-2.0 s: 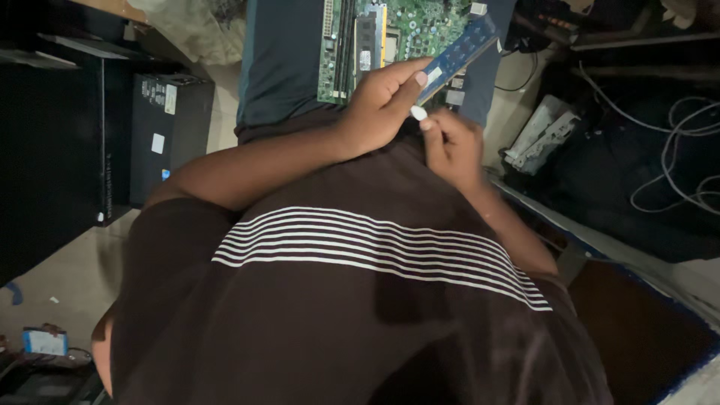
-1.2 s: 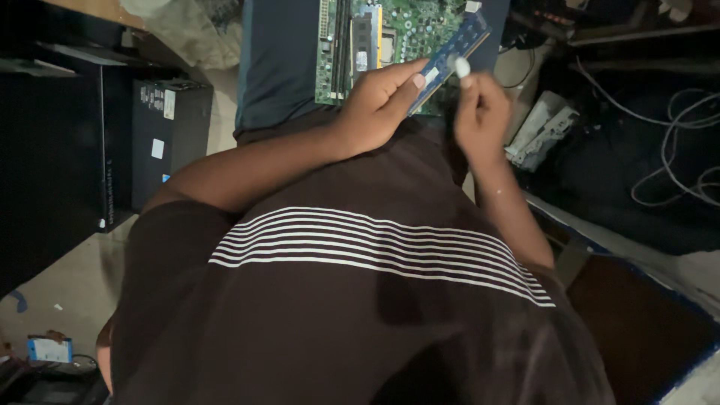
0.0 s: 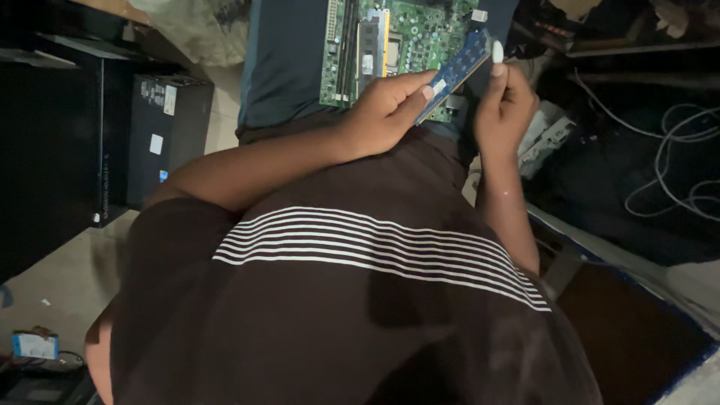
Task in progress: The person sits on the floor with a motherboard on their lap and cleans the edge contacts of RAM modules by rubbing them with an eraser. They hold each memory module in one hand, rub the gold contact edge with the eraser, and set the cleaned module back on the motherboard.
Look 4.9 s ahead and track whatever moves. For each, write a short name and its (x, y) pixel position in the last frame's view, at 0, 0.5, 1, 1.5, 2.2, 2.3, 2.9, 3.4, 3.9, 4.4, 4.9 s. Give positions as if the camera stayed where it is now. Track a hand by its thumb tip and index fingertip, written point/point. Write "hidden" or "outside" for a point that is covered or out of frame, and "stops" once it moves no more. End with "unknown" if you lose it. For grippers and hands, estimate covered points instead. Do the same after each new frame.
blue RAM module: (451, 77) (454, 66) (455, 68) (451, 75) (450, 68) (446, 77) (448, 65) (479, 93) (451, 85) (429, 90) (433, 67)
small white cleaning brush: (497, 53) (440, 100) (463, 80) (489, 57) (439, 99) (478, 63) (437, 99) (561, 37) (476, 130) (425, 147) (441, 123)
left hand: (427, 92)/(442, 73) (426, 86)/(443, 66) (426, 88)/(443, 65) (426, 93)/(443, 73) (424, 84)/(442, 61) (423, 92)/(441, 73) (423, 87)/(439, 68) (439, 111)/(459, 87) (438, 96)/(439, 45) (433, 85)/(432, 32) (427, 71)/(430, 30)
right hand: (502, 60)/(496, 83) (451, 105)/(449, 114) (465, 90)/(462, 102) (492, 65)/(489, 88) (451, 102)/(449, 111) (480, 81)/(473, 90) (449, 104)/(450, 113) (565, 48)/(540, 62) (465, 100)/(473, 82) (417, 139)/(434, 90) (451, 128)/(445, 129)

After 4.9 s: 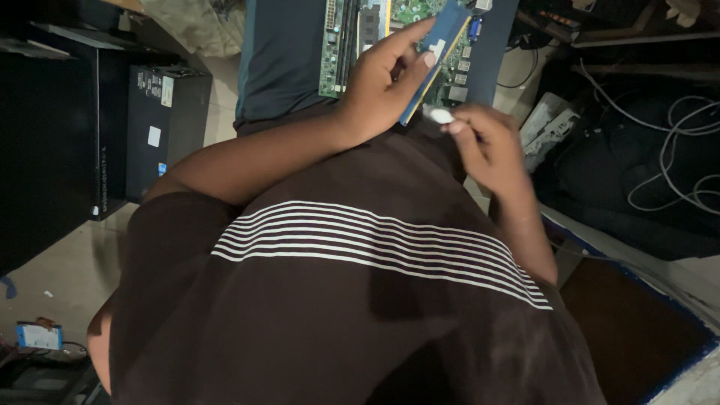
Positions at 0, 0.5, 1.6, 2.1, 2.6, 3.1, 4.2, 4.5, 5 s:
blue RAM module: (435, 58) (434, 60) (428, 89) (436, 80) (434, 82) (436, 84) (432, 86) (434, 89) (439, 77)
small white cleaning brush: (442, 116) (411, 121) (449, 87) (451, 88) (454, 83) (429, 98) (462, 78) (482, 60) (449, 93)
left hand: (428, 62)/(432, 19) (424, 66)/(433, 30) (425, 80)/(440, 52) (421, 98)/(444, 44) (420, 100)/(448, 50) (422, 103)/(447, 59) (417, 108)/(443, 64) (421, 107)/(447, 68) (433, 76)/(440, 67)
right hand: (452, 121)/(447, 122) (427, 127)/(429, 123) (465, 95)/(461, 99) (464, 96)/(463, 96) (464, 94)/(463, 94) (447, 103)/(452, 101) (469, 94)/(466, 92) (492, 79)/(487, 79) (460, 100)/(457, 107)

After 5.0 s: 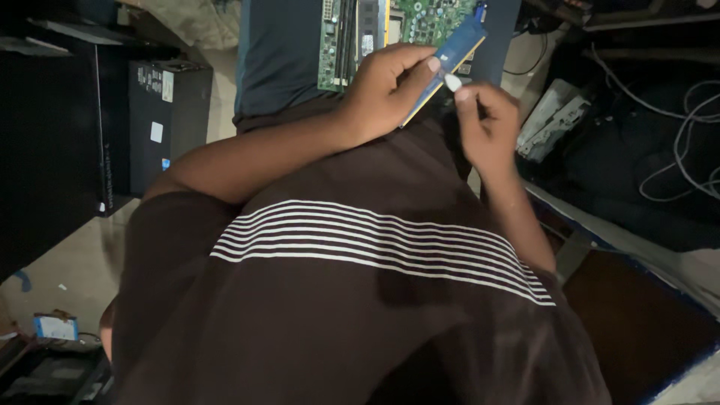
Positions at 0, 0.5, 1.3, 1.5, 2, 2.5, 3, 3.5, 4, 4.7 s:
blue RAM module: (442, 66) (434, 77) (437, 73) (436, 70) (435, 77) (437, 74) (445, 58) (442, 55) (438, 52) (436, 56)
small white cleaning brush: (453, 83) (472, 59) (467, 70) (451, 78) (475, 59) (456, 77) (431, 106) (415, 113) (422, 107) (414, 112)
left hand: (436, 66)/(444, 56) (432, 74)/(438, 63) (432, 69)/(441, 58) (432, 66)/(441, 53) (431, 72)/(440, 61) (432, 73)/(442, 62) (439, 58)/(447, 48) (433, 53)/(440, 42) stops
right hand: (465, 90)/(462, 98) (475, 75)/(471, 81) (472, 80)/(468, 89) (459, 85)/(458, 94) (476, 78)/(471, 83) (474, 79)/(473, 83) (437, 113)/(443, 114) (427, 116)/(429, 116) stops

